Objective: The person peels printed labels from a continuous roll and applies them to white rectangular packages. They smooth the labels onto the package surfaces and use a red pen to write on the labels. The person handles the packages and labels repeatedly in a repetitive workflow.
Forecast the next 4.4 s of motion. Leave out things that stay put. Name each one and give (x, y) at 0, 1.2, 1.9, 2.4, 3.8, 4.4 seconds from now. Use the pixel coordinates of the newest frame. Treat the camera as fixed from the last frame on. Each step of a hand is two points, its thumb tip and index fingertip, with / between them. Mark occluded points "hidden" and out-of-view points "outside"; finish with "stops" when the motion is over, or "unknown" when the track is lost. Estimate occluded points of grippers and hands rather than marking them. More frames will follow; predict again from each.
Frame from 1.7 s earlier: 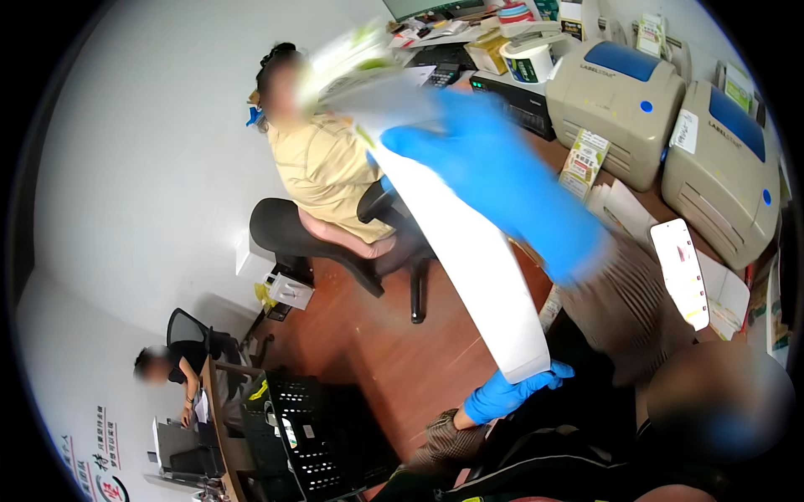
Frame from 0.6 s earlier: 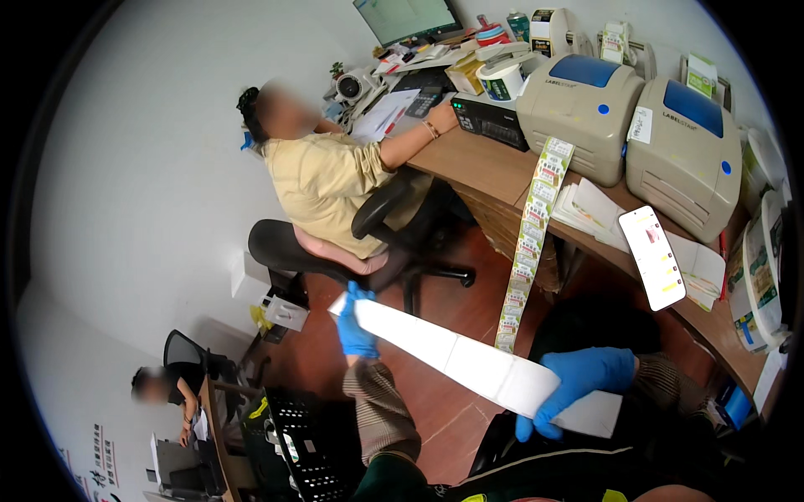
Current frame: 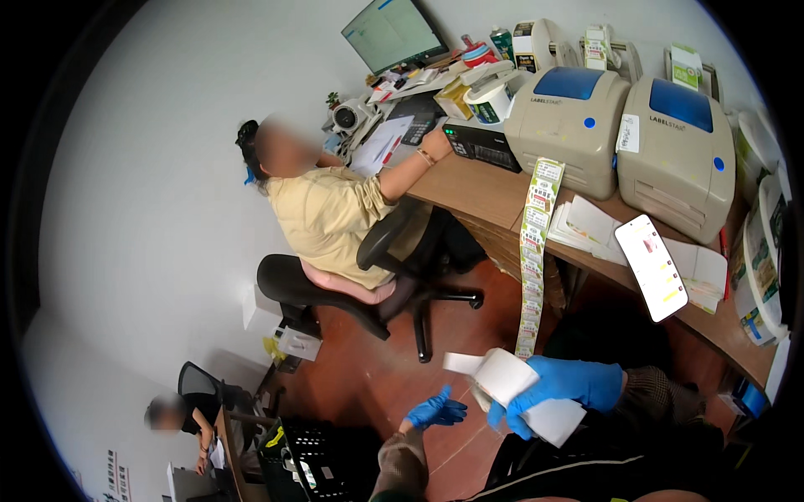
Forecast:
long strip of printed labels: (513, 387) (523, 389) (507, 345) (520, 362) (457, 364) (477, 373)
left hand: (447, 384)/(458, 381) (514, 357)/(515, 323) (529, 371)/(543, 354) (535, 389)/(556, 356) (462, 380)/(475, 374) (463, 454)/(482, 452)
right hand: (514, 405)/(499, 416) (531, 375)/(509, 374) (520, 326)/(519, 282) (515, 367)/(508, 346) (464, 327)/(444, 337) (480, 324)/(466, 322)

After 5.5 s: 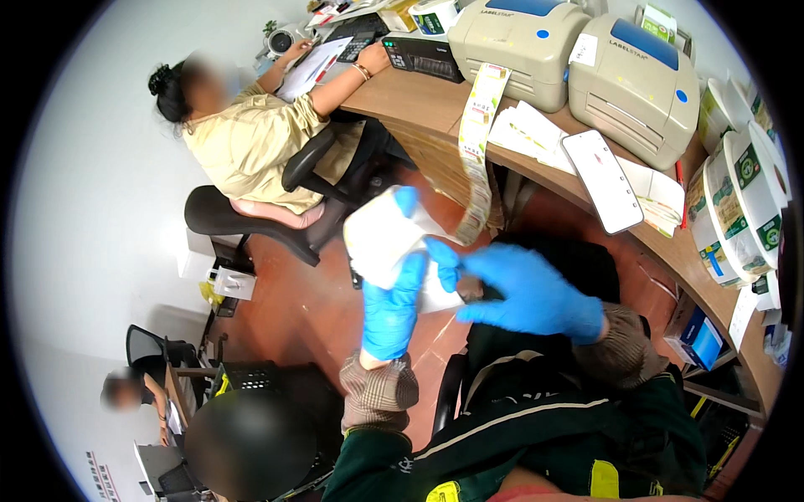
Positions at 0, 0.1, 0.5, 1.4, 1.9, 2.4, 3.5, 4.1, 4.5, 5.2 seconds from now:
long strip of printed labels: (387, 241) (412, 251) (460, 258) (357, 154) (333, 224) (427, 288) (465, 299) (460, 296) (436, 216) (463, 251)
left hand: (422, 256)/(403, 202) (443, 262)/(427, 212) (481, 278)/(481, 242) (454, 233)/(470, 220) (374, 234)/(406, 217) (295, 219)/(301, 194) (424, 245)/(437, 215) (454, 256)/(464, 209) (450, 240)/(457, 209) (495, 279)/(502, 248)
right hand: (465, 311)/(459, 273) (473, 276)/(457, 224) (489, 263)/(457, 224) (388, 186)/(376, 133) (365, 205)/(360, 172) (482, 343)/(472, 344) (472, 342)/(451, 342) (449, 282)/(427, 271) (449, 248)/(468, 231) (464, 220)/(450, 201)

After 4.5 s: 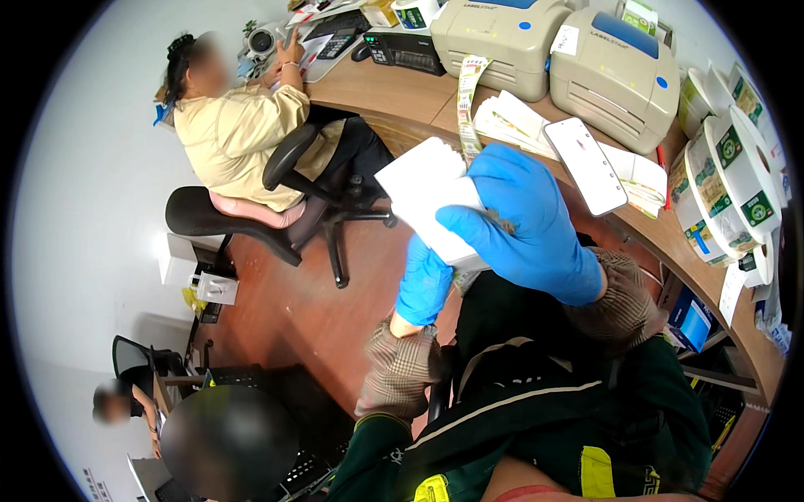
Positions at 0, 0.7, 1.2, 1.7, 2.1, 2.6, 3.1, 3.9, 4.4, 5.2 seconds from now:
long strip of printed labels: (430, 198) (460, 230) (448, 243) (363, 229) (348, 227) (278, 174) (283, 154) (448, 183) (412, 186) (309, 93)
left hand: (443, 224)/(448, 195) (491, 259)/(496, 229) (476, 258)/(485, 234) (402, 235)/(411, 205) (376, 228)/(388, 202) (311, 160)/(322, 140) (344, 192)/(356, 168) (394, 337)/(411, 337) (347, 396)/(395, 389) (381, 137)/(379, 98)
right hand: (447, 226)/(465, 210) (462, 197)/(449, 177) (464, 230)/(425, 197) (475, 65)/(477, 79) (373, 68)/(389, 74) (300, 168)/(253, 105) (465, 88)/(432, 21) outside outside (165, 16)/outside

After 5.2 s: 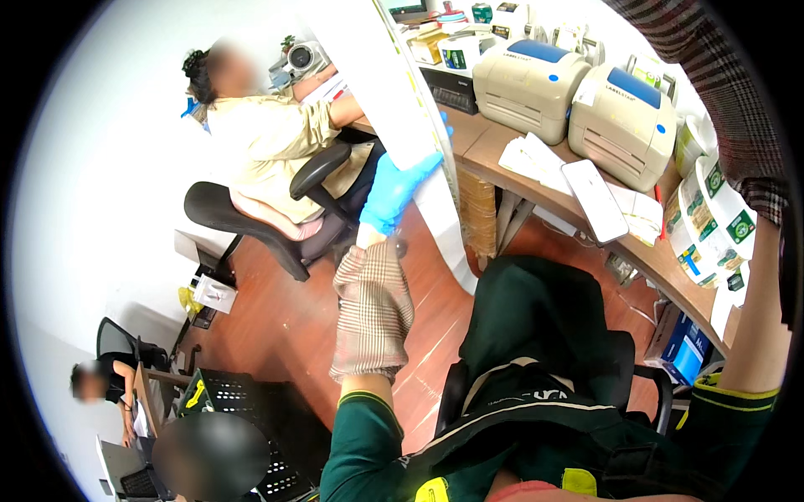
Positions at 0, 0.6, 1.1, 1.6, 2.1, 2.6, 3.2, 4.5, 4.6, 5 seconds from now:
long strip of printed labels: (392, 100) (425, 126) (426, 206) (445, 273) (464, 262) (508, 300) (510, 262) (522, 226) (512, 211) (542, 223)
left hand: (435, 153)/(433, 122) (435, 294)/(446, 295) (425, 326)/(449, 341) (419, 233)/(440, 228) (449, 228)/(450, 206) (437, 228)/(458, 218) (508, 221)/(500, 185) (521, 158)/(535, 144) (503, 127)/(527, 119) (460, 172)/(520, 173)
right hand: outside outside (389, 52)/(396, 49) (472, 311)/(466, 302) (473, 282)/(473, 270) (541, 336)/(528, 341) (555, 299)/(552, 263) (526, 229)/(504, 194) (517, 246)/(492, 225) (540, 215)/(521, 196)

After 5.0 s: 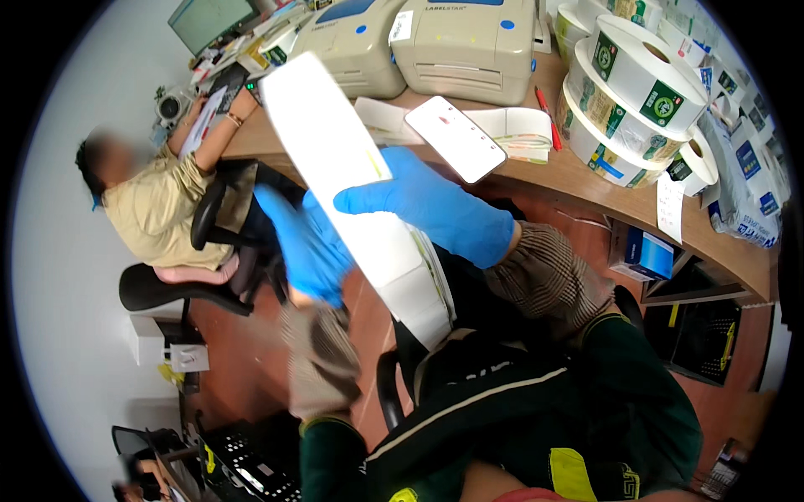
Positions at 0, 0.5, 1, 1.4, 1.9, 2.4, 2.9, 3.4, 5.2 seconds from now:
long strip of printed labels: (358, 207) (368, 223) (397, 249) (415, 231) (398, 234) (471, 268) (447, 266) (417, 291) (408, 229)
smartphone with lit screen: (455, 138) (455, 138) (447, 131) (441, 119) (542, 293) (530, 363) (545, 373) (542, 355) hidden
left hand: (265, 191)/(336, 156) (418, 267)/(427, 241) (366, 213)/(377, 205) (391, 196)/(401, 190) (378, 191)/(394, 184) (472, 328)/(473, 317) (482, 309)/(482, 294) (435, 324)/(438, 315) (344, 187)/(369, 180)
right hand: (343, 204)/(328, 187) (426, 218)/(418, 197) (450, 164)/(473, 111) (452, 152)/(469, 99) (542, 305)/(528, 285) (521, 362)/(527, 338) (518, 363)/(540, 343) (541, 359)/(543, 328) (448, 168)/(458, 104)

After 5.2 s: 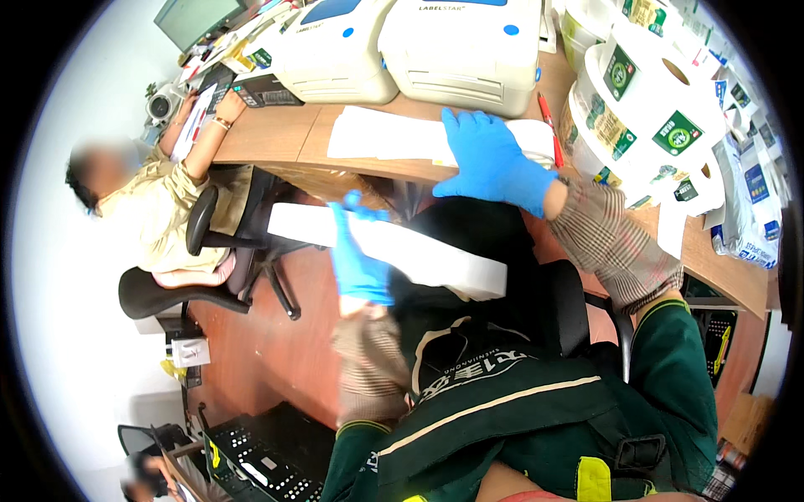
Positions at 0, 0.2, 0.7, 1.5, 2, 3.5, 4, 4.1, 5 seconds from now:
long strip of printed labels: (396, 247) (460, 236) (429, 224) (409, 229) (361, 267) (280, 395) (359, 313) (356, 311) (377, 316)
stack of folded white label strips: (437, 141) (437, 141) (428, 164) (433, 143) (425, 150) stops
left hand: (330, 207)/(355, 198) (395, 193)/(431, 179) (408, 185)/(429, 182) (365, 191)/(383, 184) (315, 243)/(337, 227) (235, 473)/(246, 477) (310, 267)/(313, 255) (292, 275)/(293, 262) (352, 294)/(357, 288)
right hand: (437, 182)/(447, 113) (452, 194)/(454, 124) (437, 192)/(461, 156) (446, 163)/(442, 119) (372, 276)/(380, 278) (312, 391)/(291, 377) (358, 296)/(361, 279) (326, 281)/(322, 257) (399, 361)/(400, 351)

